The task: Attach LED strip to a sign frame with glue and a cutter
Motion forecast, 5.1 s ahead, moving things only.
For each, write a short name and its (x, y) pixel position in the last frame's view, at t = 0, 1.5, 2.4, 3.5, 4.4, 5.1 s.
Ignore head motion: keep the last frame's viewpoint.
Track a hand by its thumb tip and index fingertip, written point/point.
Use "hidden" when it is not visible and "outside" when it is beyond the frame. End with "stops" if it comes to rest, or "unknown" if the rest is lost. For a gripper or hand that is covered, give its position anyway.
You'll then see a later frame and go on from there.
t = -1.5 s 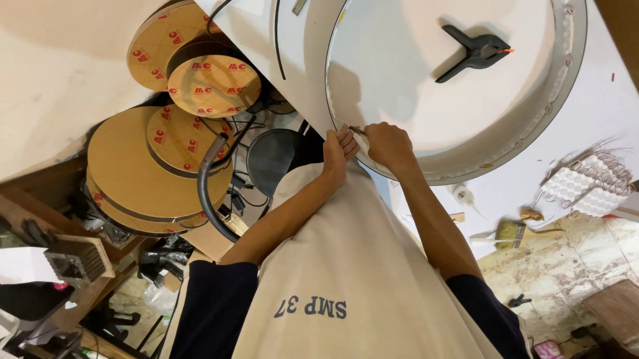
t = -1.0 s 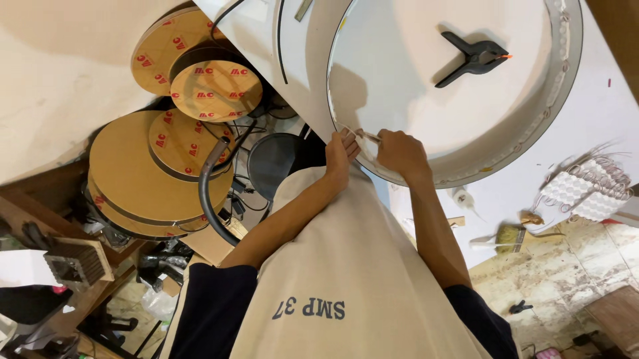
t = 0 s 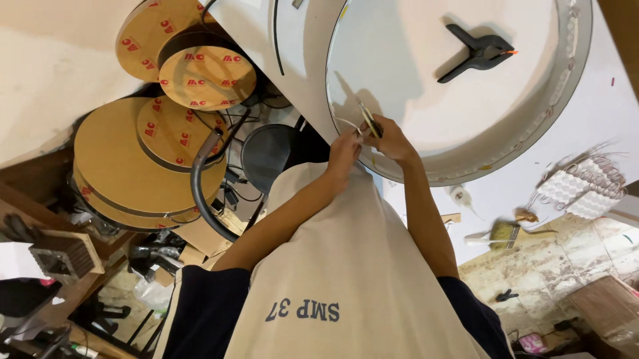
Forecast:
round sign frame: (457, 55) (445, 52) (429, 15) stops
yellow and black cutter: (369, 120) (464, 183) (488, 179) (436, 162) (443, 161) (455, 158)
white LED module with wires: hidden (421, 169) (462, 142) (441, 143) (449, 144) (456, 143)
black spring clamp with orange tip: (479, 52) (469, 22) outside stops
left hand: (361, 137)/(361, 134) (344, 115)/(340, 127) (431, 145)/(430, 139) (426, 147)/(426, 146) (434, 151)/(434, 148) (449, 144)/(446, 141)
right hand: (359, 139)/(361, 131) (450, 182)/(467, 185) (483, 180)/(479, 182) (425, 169)/(439, 162) (432, 167)/(444, 161) (455, 168)/(447, 160)

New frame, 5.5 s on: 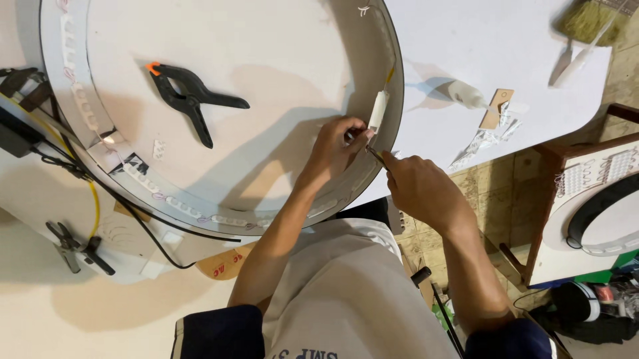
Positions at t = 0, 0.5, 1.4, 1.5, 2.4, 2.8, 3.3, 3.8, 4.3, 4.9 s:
yellow and black cutter: (380, 159) (383, 163) (439, 190) (448, 195) (502, 127) (487, 129) stops
left hand: (372, 135)/(369, 131) (371, 136)/(367, 132) (369, 158)/(366, 149) (372, 155)/(369, 147) (367, 151)/(362, 139) (372, 151)/(365, 138) (373, 149)/(369, 140) (369, 144)/(369, 138) (368, 145)/(363, 136) (368, 140)/(362, 131)
right hand: (394, 171)/(384, 166) (396, 177)/(392, 177) (449, 219)/(428, 207) (459, 228)/(438, 213) (471, 190)/(470, 183) (377, 151)/(371, 154) (369, 164)/(377, 165) (370, 165)/(379, 164) (373, 155)/(378, 152) (371, 149)/(371, 145)

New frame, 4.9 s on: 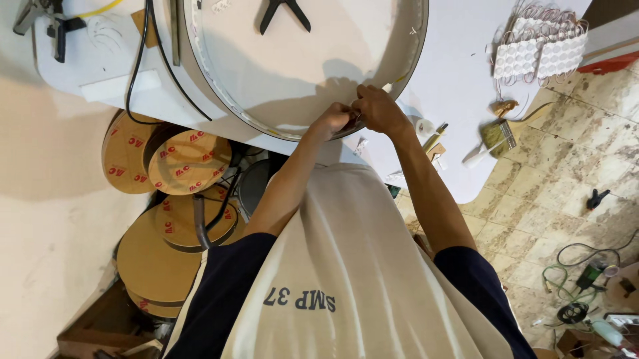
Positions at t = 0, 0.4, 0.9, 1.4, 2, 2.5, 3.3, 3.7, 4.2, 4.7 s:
round sign frame: (306, 22) (306, 22) (306, 22) (306, 22) (311, 28) (307, 35) (287, 44) stops
white LED module with wires: (385, 90) (385, 91) (385, 91) (382, 95) (378, 101) (378, 101) (310, 145) (312, 140) (307, 149) (309, 151)
black spring clamp with orange tip: (283, 6) (283, 6) (283, 6) (283, 6) (286, 23) (307, 28) (287, 31) stops
left hand: (358, 115)/(354, 113) (361, 114)/(358, 111) (360, 116)/(358, 119) (360, 114)/(360, 116) (272, 118)/(251, 99) (209, 94)/(220, 53) (297, 149)/(294, 145) (291, 139)/(295, 138) (294, 150)/(291, 149) (297, 160)/(298, 152)
right hand: (359, 118)/(361, 114) (357, 117)/(363, 121) (360, 124)/(360, 124) (362, 118)/(360, 118) (418, 71)/(415, 27) (368, 127)/(372, 120) (310, 144)/(309, 140) (310, 141)/(310, 140) (315, 147)/(313, 144) (312, 151)/(314, 148)

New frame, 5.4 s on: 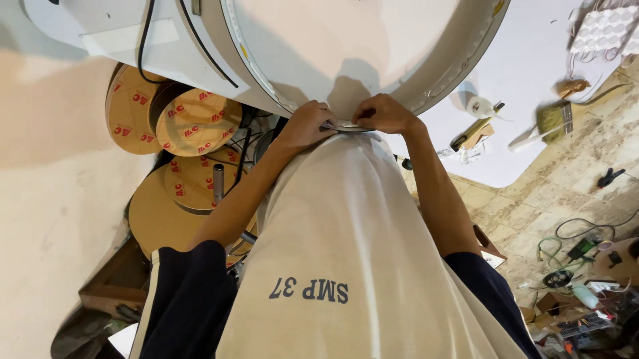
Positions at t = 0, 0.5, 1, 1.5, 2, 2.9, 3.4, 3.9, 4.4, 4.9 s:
left hand: (334, 134)/(333, 128) (336, 134)/(334, 129) (346, 135)/(349, 124) (349, 135)/(346, 130) (346, 134)/(343, 130) (348, 135)/(347, 123) (357, 137)/(346, 125) (360, 135)/(346, 125) (360, 136)/(350, 120) (358, 134)/(360, 112)
right hand: (357, 125)/(354, 122) (360, 127)/(356, 126) (366, 122)/(359, 124) (369, 128)/(368, 125) (372, 124)/(364, 108) (363, 123)/(358, 120) (363, 128)/(359, 124) (364, 129)/(362, 114) (364, 128)/(363, 120) (365, 129)/(364, 121)

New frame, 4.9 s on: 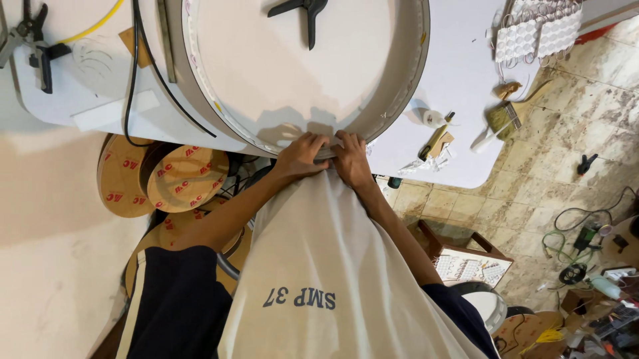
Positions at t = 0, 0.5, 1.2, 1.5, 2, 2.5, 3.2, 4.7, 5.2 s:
left hand: (330, 161)/(328, 142) (328, 158)/(333, 139) (328, 159)/(328, 139) (327, 161)/(330, 145) (323, 160)/(323, 153) (313, 162)/(319, 144) (309, 160)/(319, 125) (315, 166)/(324, 130) (315, 168)/(325, 133)
right hand: (335, 155)/(332, 148) (332, 157)/(329, 137) (332, 157)/(328, 135) (333, 157)/(329, 140) (334, 158)/(326, 140) (326, 165)/(323, 147) (324, 168)/(323, 129) (334, 164)/(330, 126) (335, 160)/(329, 132)

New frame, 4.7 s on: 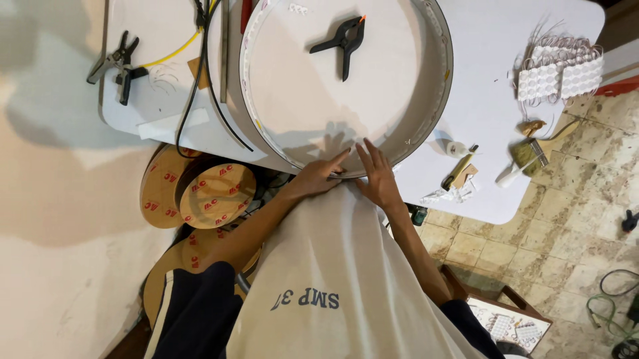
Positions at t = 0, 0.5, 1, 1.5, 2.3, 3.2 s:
left hand: (339, 182)/(350, 149) (339, 183)/(351, 152) (342, 183)/(349, 146) (340, 181)/(351, 148) (340, 180)/(349, 160) (322, 181)/(331, 153)
right hand: (357, 182)/(356, 145) (358, 179)/(354, 152) (357, 183)/(349, 162) (362, 189)/(356, 170) (364, 182)/(358, 167) (352, 184)/(350, 170)

